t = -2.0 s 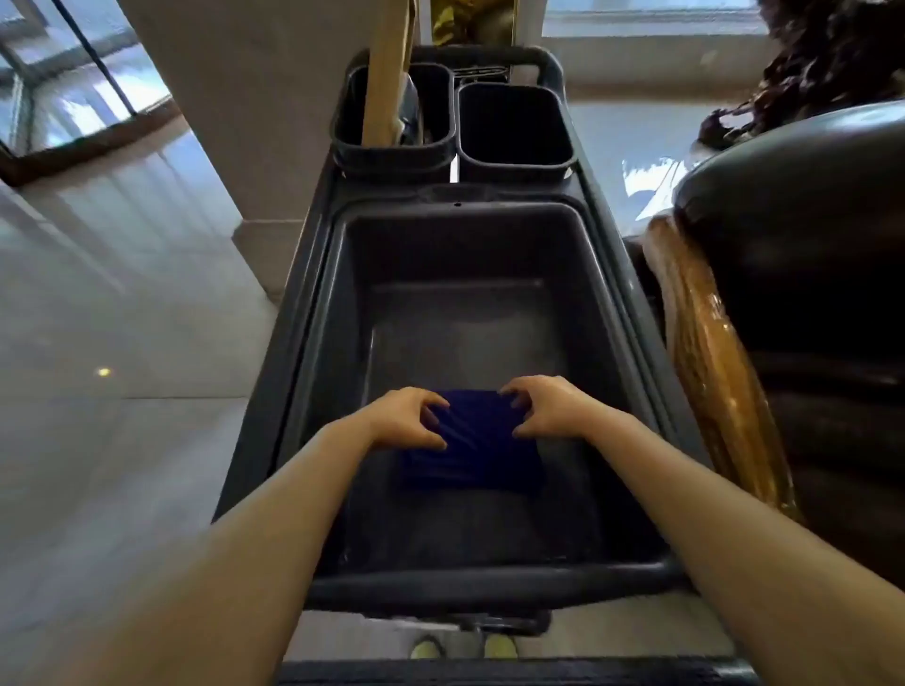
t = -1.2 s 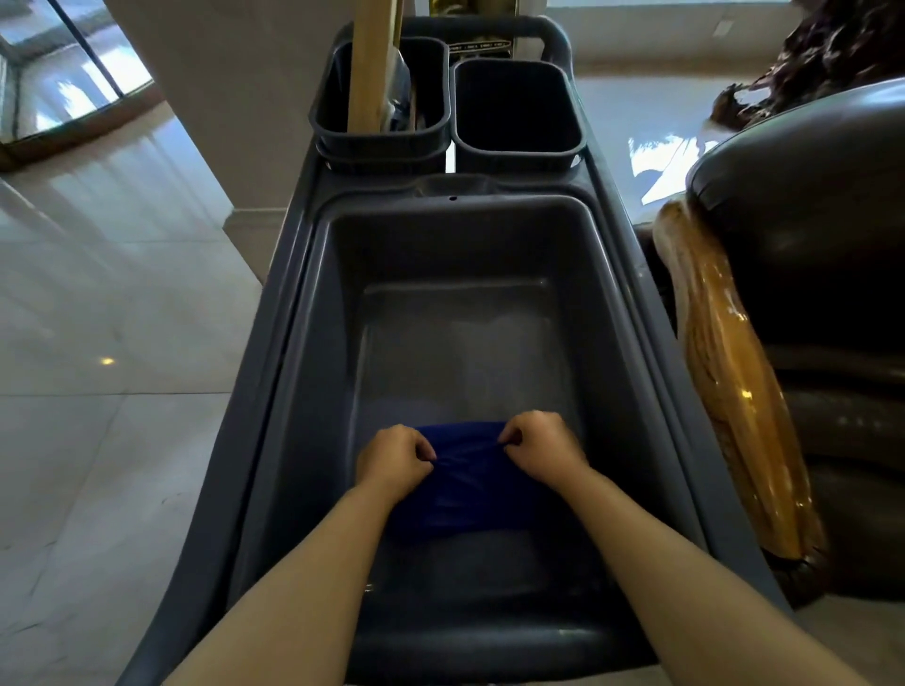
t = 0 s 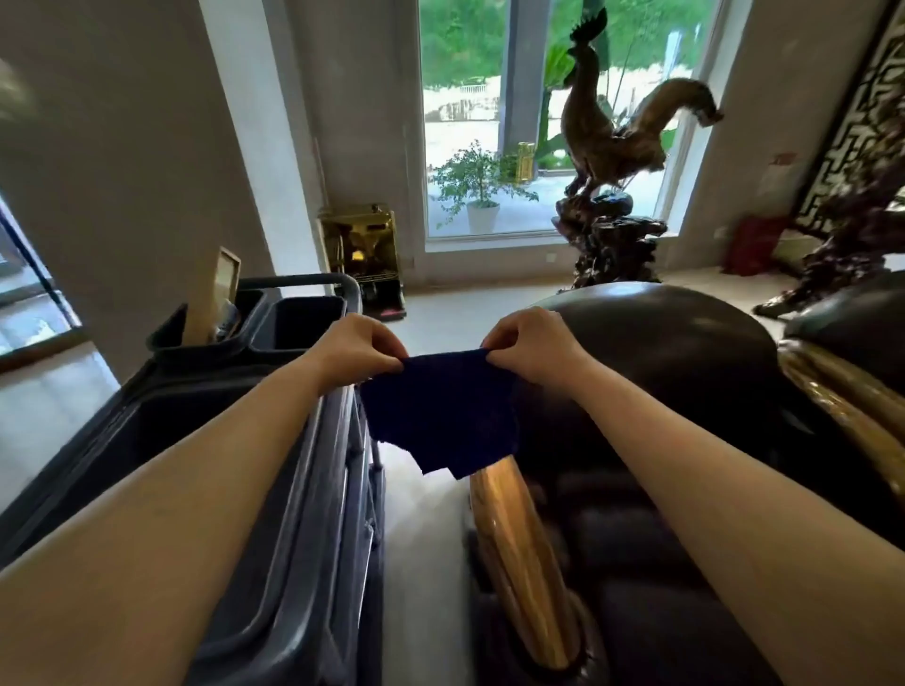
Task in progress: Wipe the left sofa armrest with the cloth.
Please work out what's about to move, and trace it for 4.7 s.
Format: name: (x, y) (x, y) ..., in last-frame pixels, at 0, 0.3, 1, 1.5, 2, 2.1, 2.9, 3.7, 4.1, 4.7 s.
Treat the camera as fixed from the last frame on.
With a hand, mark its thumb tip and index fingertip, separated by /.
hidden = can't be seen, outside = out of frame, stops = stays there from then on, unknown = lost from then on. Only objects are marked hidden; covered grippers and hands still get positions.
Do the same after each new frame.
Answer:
blue cloth: (443, 410) (489, 385) (500, 359) (491, 396) (488, 409) (486, 413) (493, 446) (515, 498) (523, 510) (546, 466)
left hand: (400, 367)/(409, 363) (453, 349)/(461, 347) (476, 352)/(484, 350) (468, 393)/(472, 392) (474, 406)/(470, 390) (482, 414)/(476, 398) (493, 453)/(489, 433) (506, 521)/(508, 499) (517, 514)/(517, 515) (523, 456)/(527, 454)
right hand: (493, 356)/(481, 354) (532, 345)/(521, 344) (520, 345)/(515, 343) (506, 386)/(503, 384) (496, 402)/(489, 389) (486, 411)/(481, 396) (497, 453)/(497, 433) (535, 505)/(527, 491) (538, 510)/(533, 512) (559, 453)/(560, 451)

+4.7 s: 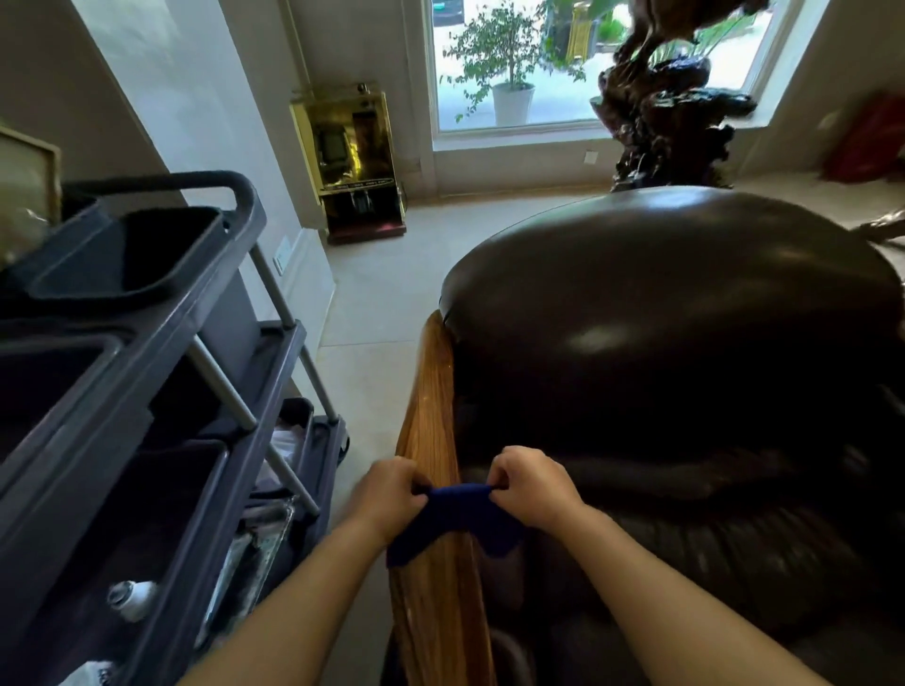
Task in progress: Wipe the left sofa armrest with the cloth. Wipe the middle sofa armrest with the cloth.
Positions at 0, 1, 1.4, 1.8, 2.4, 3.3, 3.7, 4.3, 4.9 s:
blue cloth: (458, 515) outside hidden outside outside outside outside outside outside
left hand: (424, 492)/(435, 485) outside unknown
right hand: (488, 490)/(486, 490) outside unknown

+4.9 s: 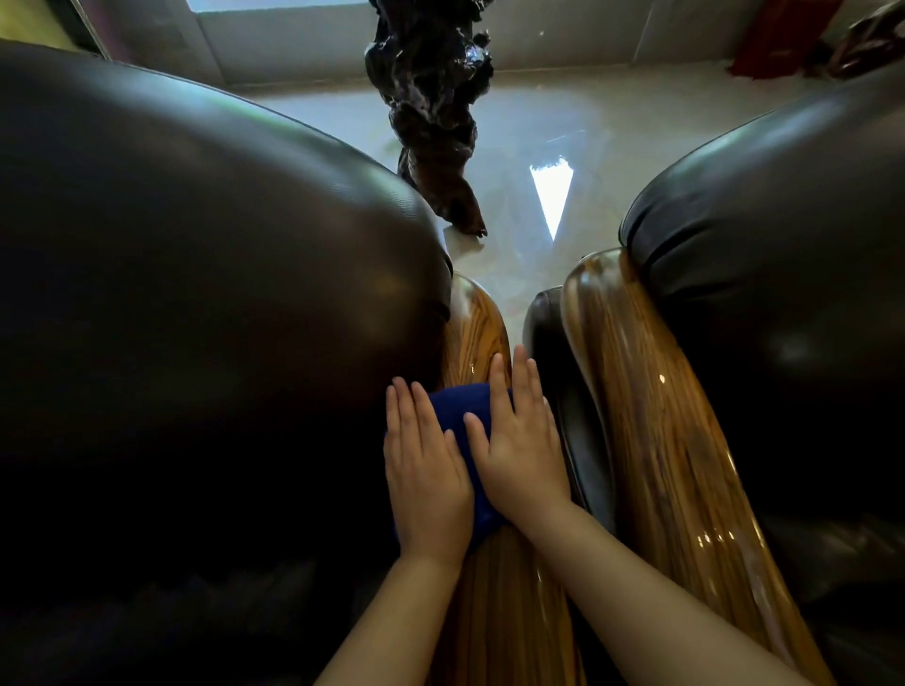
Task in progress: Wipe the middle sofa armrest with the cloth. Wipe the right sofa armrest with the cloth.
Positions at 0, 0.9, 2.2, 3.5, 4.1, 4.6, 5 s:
blue cloth: (464, 453) (466, 422) hidden outside (774, 446) (699, 484) (678, 483)
right hand: (465, 410)/(500, 350) (480, 412)/(485, 363) unknown

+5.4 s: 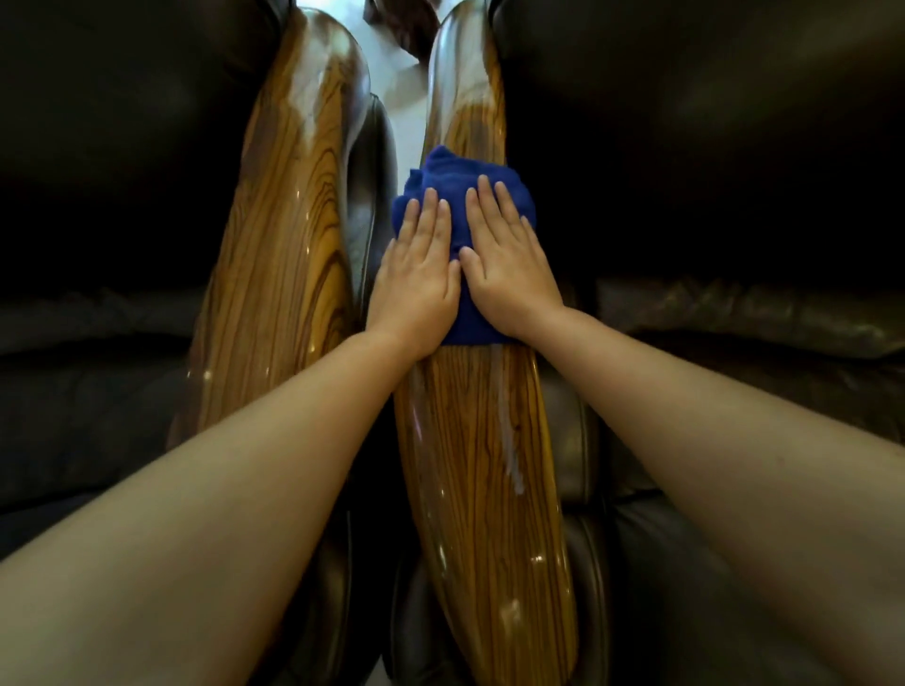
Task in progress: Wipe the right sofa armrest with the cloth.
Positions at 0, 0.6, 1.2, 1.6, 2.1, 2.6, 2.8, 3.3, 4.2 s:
blue cloth: (461, 255) (477, 368) (494, 408) (492, 425) (499, 435) (506, 511) (509, 543) (504, 494) (501, 439)
left hand: (458, 254)/(439, 196) (467, 379)/(453, 319) (474, 421)/(465, 359) (492, 459)/(469, 381) (484, 471)/(485, 402) (498, 563)/(492, 487) (501, 559)/(489, 496) (503, 500)/(485, 440) (474, 454)/(486, 411)
right hand: (461, 245)/(474, 187) (480, 371)/(488, 303) (494, 424)/(489, 348) (504, 427)/(497, 361) (524, 496)/(506, 405) (539, 570)/(511, 487) (525, 539)/(531, 479) (510, 498)/(537, 438) (533, 447)/(530, 435)

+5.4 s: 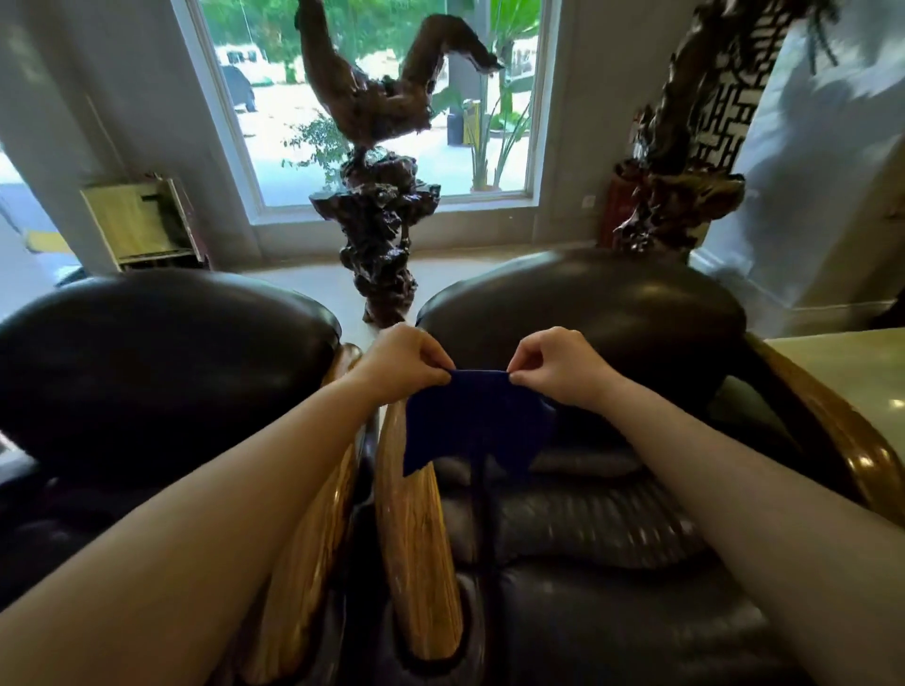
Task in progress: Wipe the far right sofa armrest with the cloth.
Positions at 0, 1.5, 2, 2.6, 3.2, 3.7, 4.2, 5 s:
blue cloth: (477, 417) outside outside outside (898, 468) (850, 410) (818, 377) (798, 364)
left hand: (448, 376)/(455, 371) outside outside (874, 453)/(883, 443) (864, 445)/(840, 425) (818, 389)/(797, 372) (791, 364)/(768, 353) (778, 349)/(756, 336)
right hand: (513, 378)/(510, 379) outside outside (904, 450)/(902, 442) (889, 448)/(889, 429) (839, 391)/(841, 373) (809, 363)/(814, 343) (791, 344)/(788, 327)

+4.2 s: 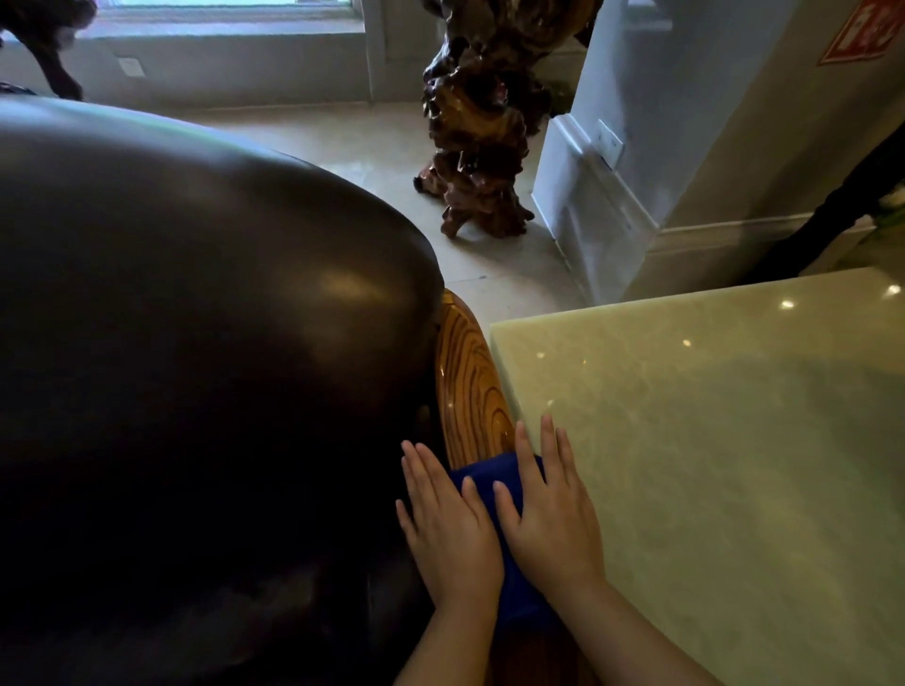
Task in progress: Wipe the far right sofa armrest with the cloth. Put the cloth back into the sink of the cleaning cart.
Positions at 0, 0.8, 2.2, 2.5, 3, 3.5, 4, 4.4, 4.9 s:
blue cloth: (498, 535) (484, 471) (498, 505) (524, 505) hidden hidden hidden hidden hidden
left hand: (461, 477)/(411, 447) (450, 425)/(408, 388) (472, 468)/(477, 455) (480, 457)/(486, 426) unknown
right hand: (496, 481)/(526, 419) (480, 417)/(493, 361) (535, 456)/(518, 444) (582, 417)/(554, 411) unknown

